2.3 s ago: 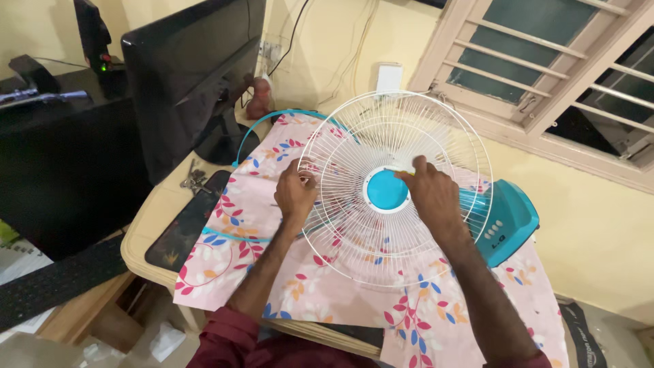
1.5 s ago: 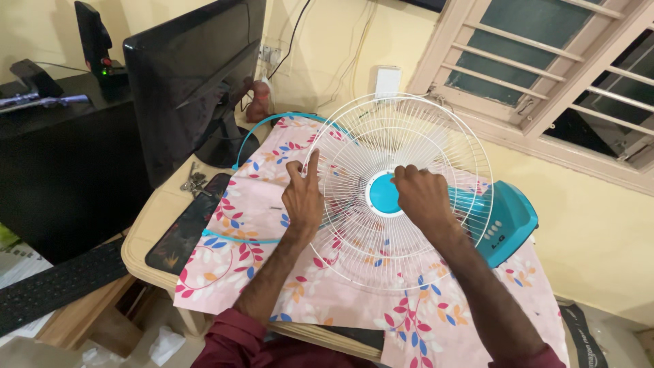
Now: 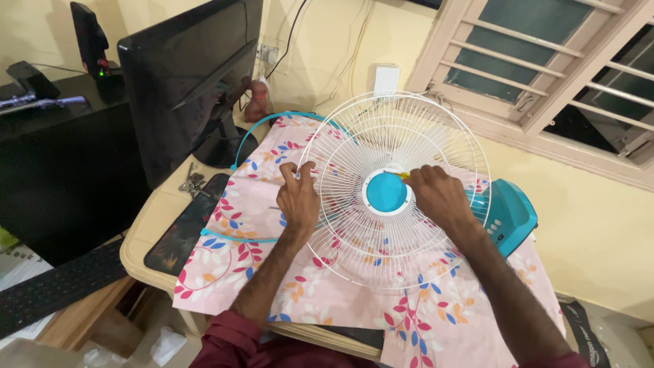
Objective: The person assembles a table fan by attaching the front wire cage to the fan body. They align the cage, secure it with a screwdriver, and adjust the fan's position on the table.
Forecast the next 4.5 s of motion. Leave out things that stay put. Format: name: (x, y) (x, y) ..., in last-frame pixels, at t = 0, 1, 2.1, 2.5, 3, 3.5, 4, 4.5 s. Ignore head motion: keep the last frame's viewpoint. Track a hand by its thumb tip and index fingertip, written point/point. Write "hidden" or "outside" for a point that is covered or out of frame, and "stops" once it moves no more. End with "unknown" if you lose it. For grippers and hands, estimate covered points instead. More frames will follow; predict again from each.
white wire front fan cage with teal badge: (387, 192) (388, 186) (364, 171) (395, 164) (394, 160) (397, 165) stops
yellow-handled screwdriver: (404, 176) (476, 258) (443, 216) (389, 223) (451, 251) (481, 224) (505, 196) (497, 189)
left hand: (310, 180)/(311, 165) (301, 178)/(305, 169) (337, 185)/(346, 173) (347, 179)/(358, 180) (333, 189)/(325, 182) (314, 184)/(320, 187) (327, 204)/(321, 186) (327, 202)/(309, 179)
right hand: (406, 182)/(417, 182) (461, 247)/(472, 248) (418, 218)/(422, 219) (389, 222)/(385, 222) (458, 235)/(447, 228) (455, 220)/(467, 222) (471, 195)/(489, 180) (467, 186)/(488, 174)

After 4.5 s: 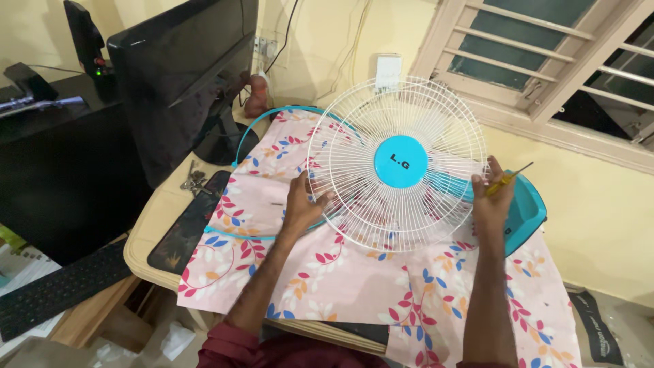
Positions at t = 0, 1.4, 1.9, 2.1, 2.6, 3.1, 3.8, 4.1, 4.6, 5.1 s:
yellow-handled screwdriver: (504, 181) (476, 235) (473, 235) (459, 236) (466, 242) (467, 232) (469, 239) stops
pink leaf-print cloth: (297, 239) (297, 239) (297, 239) (297, 239) (299, 240) (296, 248) (297, 259) (282, 253) stops
left hand: (330, 196)/(311, 174) (329, 189)/(308, 171) (330, 200)/(310, 175) (337, 205)/(310, 181) (380, 314)/(378, 308) (350, 367)/(345, 366) (302, 193)/(292, 175) (278, 185)/(264, 166) (317, 179)/(307, 168) (308, 278)/(286, 238)
right hand: (473, 178)/(494, 166) (450, 217)/(477, 217) (448, 220)/(463, 216) (449, 219)/(447, 208) (451, 215)/(445, 213) (454, 207)/(453, 206) (456, 215)/(451, 207) (460, 211)/(454, 205) (459, 215)/(460, 212) (460, 213)/(455, 207)

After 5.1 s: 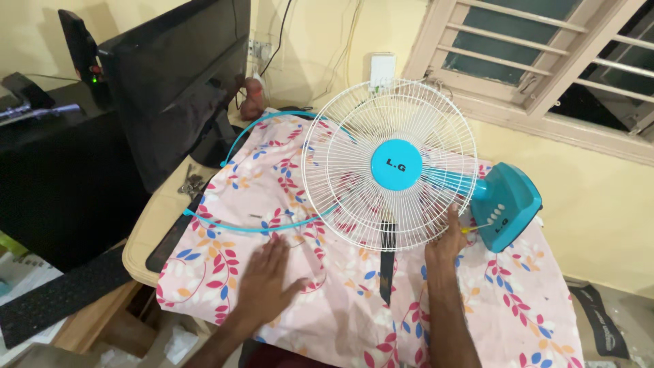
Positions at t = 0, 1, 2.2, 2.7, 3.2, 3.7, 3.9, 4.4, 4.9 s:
white wire front fan cage with teal badge: (396, 165) (398, 161) (406, 167) (411, 167) (407, 169) (406, 169) (408, 171) (408, 177) (408, 177)
yellow-handled screwdriver: (467, 230) (468, 230) (472, 235) (475, 233) (440, 210) (457, 224) (464, 229) (510, 221) (520, 206)
teal plastic cage rim band: (271, 167) (271, 167) (271, 163) (281, 151) (301, 113) (415, 126) (402, 181) (457, 136) (393, 159)
left hand: (305, 275)/(282, 237) (219, 276)/(213, 274) (294, 198)/(294, 185) (298, 187)/(298, 173) (306, 156)/(311, 145) (386, 232)/(396, 217) (401, 254)/(410, 241) (336, 189)/(329, 172) (279, 147)/(229, 136)
right hand: (454, 206)/(449, 200) (457, 203)/(452, 200) (462, 208)/(464, 205) (463, 211)/(464, 208) (425, 200)/(438, 208) (448, 219)/(444, 214) (440, 220)/(451, 222) (477, 212)/(500, 215) (488, 210)/(509, 208)

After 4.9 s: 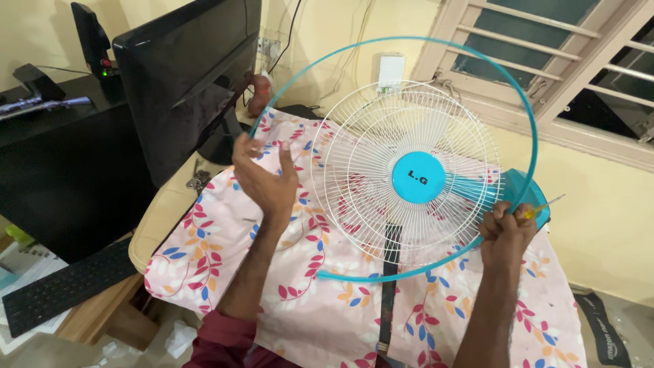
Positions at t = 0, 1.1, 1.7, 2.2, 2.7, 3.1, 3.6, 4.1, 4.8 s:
white wire front fan cage with teal badge: (418, 178) (418, 178) (418, 175) (421, 176) (416, 176) (410, 175) (401, 166) (392, 174) (384, 170)
yellow-handled screwdriver: (532, 212) (498, 181) (513, 180) (520, 188) (515, 216) (498, 209) (502, 223) (491, 218) (496, 214)
teal plastic cage rim band: (404, 158) (406, 171) (409, 170) (412, 174) (419, 173) (409, 175) (416, 174) (394, 171) (398, 173)
left hand: (290, 143)/(240, 129) (322, 199)/(303, 188) (337, 245)/(327, 228) (348, 254)/(332, 232) (340, 219)/(329, 218) (345, 211)/(327, 212) (353, 221)/(333, 216) (323, 206)/(309, 213) (265, 167)/(267, 144)
right hand: (498, 214)/(520, 213) (485, 183)/(489, 181) (489, 180)/(496, 179) (492, 181)/(503, 183) (494, 204)/(505, 204) (482, 201)/(487, 208) (483, 214)/(493, 219) (470, 214)/(479, 217) (472, 221)/(490, 206)

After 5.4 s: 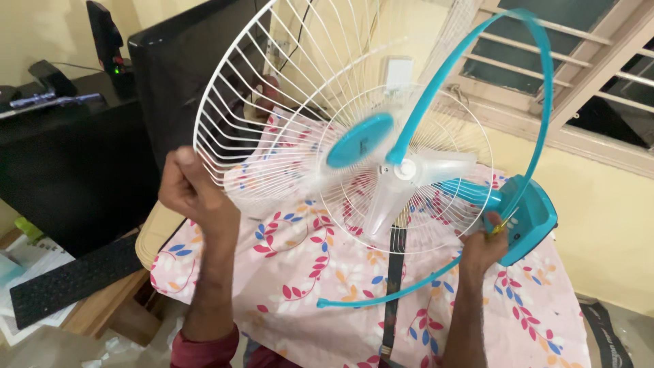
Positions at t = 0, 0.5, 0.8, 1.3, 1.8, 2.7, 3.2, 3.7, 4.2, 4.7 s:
white wire front fan cage with teal badge: (358, 140) (348, 117) (358, 102) (297, 27) (305, 74) (309, 140) stops
yellow-handled screwdriver: (498, 228) (495, 229) (507, 242) (505, 252) (503, 250) (496, 240) (520, 225) (450, 269) (380, 312) (376, 261)
teal plastic cage rim band: (460, 164) (415, 186) (431, 177) (433, 181) (430, 179) (422, 175) (439, 166) (401, 198) (403, 204) (410, 175)
left hand: (188, 154)/(210, 172) (341, 186)/(313, 178) (344, 191)/(346, 190) (308, 135)/(326, 121) (290, 160)/(292, 158) (304, 199)/(307, 193) (341, 170)/(328, 141) (327, 183)/(340, 191) (330, 189)/(337, 195) (357, 207)/(354, 196)
right hand: (479, 233)/(487, 213) (478, 234)/(482, 214) (487, 242)/(500, 223) (487, 247)/(501, 230) (484, 244)/(497, 230) (476, 231)/(486, 216) (497, 212)/(505, 200) (447, 221)/(441, 207) (376, 327)/(374, 312) (369, 265)/(372, 255)

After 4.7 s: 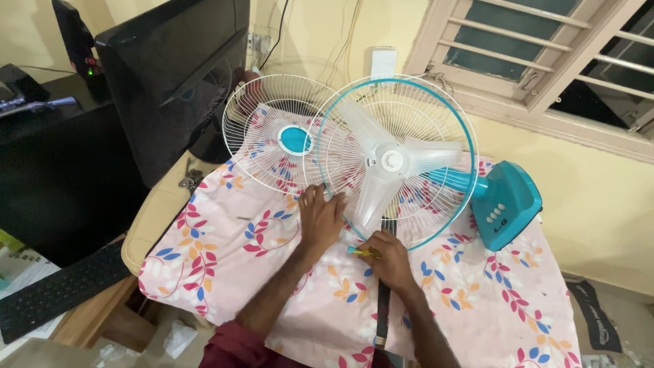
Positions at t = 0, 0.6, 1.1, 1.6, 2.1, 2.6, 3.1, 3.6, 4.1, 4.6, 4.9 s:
yellow-handled screwdriver: (366, 254) (368, 255) (373, 252) (381, 250) (376, 250) (376, 251) (375, 253) (416, 253) (414, 269) (408, 270) (403, 269)
teal plastic cage rim band: (396, 167) (393, 161) (382, 176) (384, 181) (381, 176) (376, 176) (375, 177) stops
left hand: (345, 201)/(341, 190) (335, 237)/(345, 234) (326, 235)/(342, 226) (342, 243)/(354, 234) (348, 250)/(356, 239) stops
right hand: (360, 258)/(362, 248) (372, 254)/(364, 245) (377, 251)/(369, 241) (377, 248)/(373, 241) (373, 249)/(370, 241) (371, 251)/(369, 243) (369, 251)/(368, 244) (405, 255)/(410, 251) (411, 279)/(412, 266) (413, 278)/(411, 259) (397, 263)/(392, 249)

